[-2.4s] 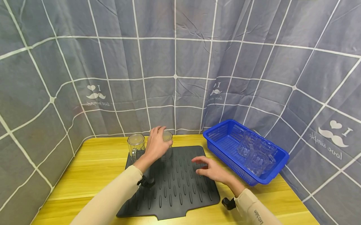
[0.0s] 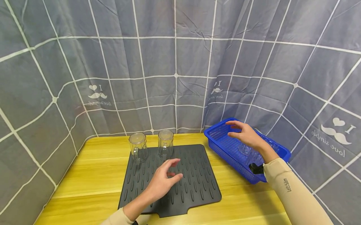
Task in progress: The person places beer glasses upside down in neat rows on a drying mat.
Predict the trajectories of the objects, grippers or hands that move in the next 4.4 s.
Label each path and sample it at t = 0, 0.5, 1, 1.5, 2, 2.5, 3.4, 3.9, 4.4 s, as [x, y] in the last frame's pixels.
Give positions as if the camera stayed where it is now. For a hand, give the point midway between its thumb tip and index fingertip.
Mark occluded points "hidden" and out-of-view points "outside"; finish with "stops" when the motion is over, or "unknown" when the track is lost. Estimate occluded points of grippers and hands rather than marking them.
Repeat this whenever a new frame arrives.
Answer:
clear glass beer mug: [247, 148] [247, 148] [247, 148] [247, 148] [247, 144] [247, 144] [239, 136] [231, 128] [223, 129]
right hand: [225, 129] [234, 125] [242, 126] [243, 130] [246, 134] [246, 133] [242, 125] [237, 119] [232, 118]

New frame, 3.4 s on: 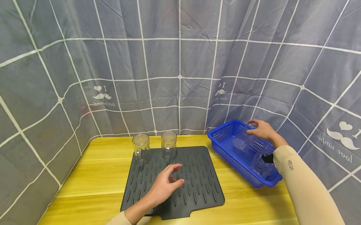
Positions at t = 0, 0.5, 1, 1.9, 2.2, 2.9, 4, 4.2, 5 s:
clear glass beer mug: [244, 139] [236, 131] [228, 132] [214, 140] [210, 143] [200, 151] [196, 149] [197, 147] [199, 143]
left hand: [182, 172] [183, 172] [184, 172] [185, 166] [184, 161] [184, 153] [183, 141] [185, 138] [193, 132]
right hand: [246, 127] [241, 121] [236, 120] [225, 131] [221, 133] [213, 142] [209, 148] [208, 149] [212, 155]

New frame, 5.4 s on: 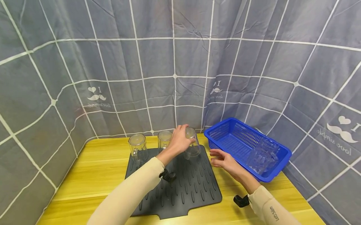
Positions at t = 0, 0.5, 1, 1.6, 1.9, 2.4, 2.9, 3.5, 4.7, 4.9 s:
left hand: [190, 132] [190, 135] [190, 135] [192, 135] [192, 136] [192, 136] [194, 140] [193, 149] [180, 164] [179, 166]
right hand: [208, 156] [209, 158] [211, 158] [210, 158] [210, 159] [210, 157] [210, 154] [210, 151] [213, 147] [217, 145]

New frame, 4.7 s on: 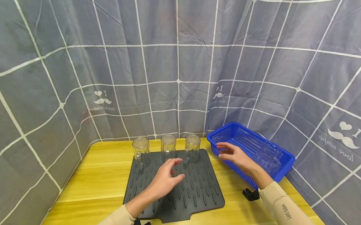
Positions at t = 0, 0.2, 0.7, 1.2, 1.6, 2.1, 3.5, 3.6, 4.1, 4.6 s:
clear glass beer mug: [263, 157] [263, 157] [263, 157] [263, 157] [263, 157] [263, 157] [256, 162] [255, 160] [250, 156] [245, 149]
left hand: [182, 167] [181, 168] [180, 172] [180, 174] stops
right hand: [216, 151] [220, 148] [234, 145] [243, 145] [247, 148] [248, 152] [252, 162] [252, 161] [250, 151] [250, 141]

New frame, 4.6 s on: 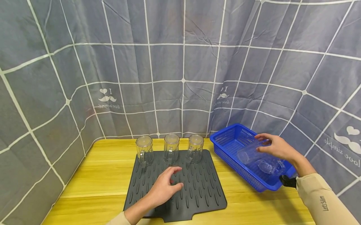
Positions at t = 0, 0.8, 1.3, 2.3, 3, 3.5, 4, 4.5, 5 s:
clear glass beer mug: [252, 152] [245, 147] [237, 147] [219, 153] [205, 160] [196, 164] [189, 167] [184, 170] [181, 171]
left hand: [182, 176] [182, 177] [182, 176] [182, 174] [181, 171] [179, 168] [174, 165] [172, 166] [169, 166]
right hand: [254, 143] [249, 138] [243, 138] [228, 144] [216, 151] [207, 155] [200, 158] [195, 162] [193, 164]

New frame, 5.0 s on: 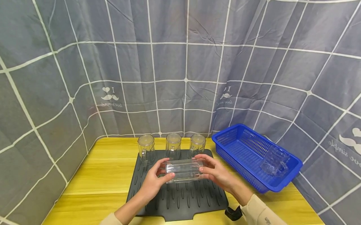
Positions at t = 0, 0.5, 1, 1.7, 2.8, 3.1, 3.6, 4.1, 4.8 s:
clear glass beer mug: [183, 171] [176, 173] [161, 174] [146, 177] [144, 176] stops
left hand: [170, 166] [165, 166] [156, 165] [147, 166] [147, 165] [147, 165] [147, 165] [152, 162] [169, 167]
right hand: [195, 164] [197, 165] [200, 168] [202, 168] [204, 169] [204, 169] [207, 167] [210, 164] [221, 154]

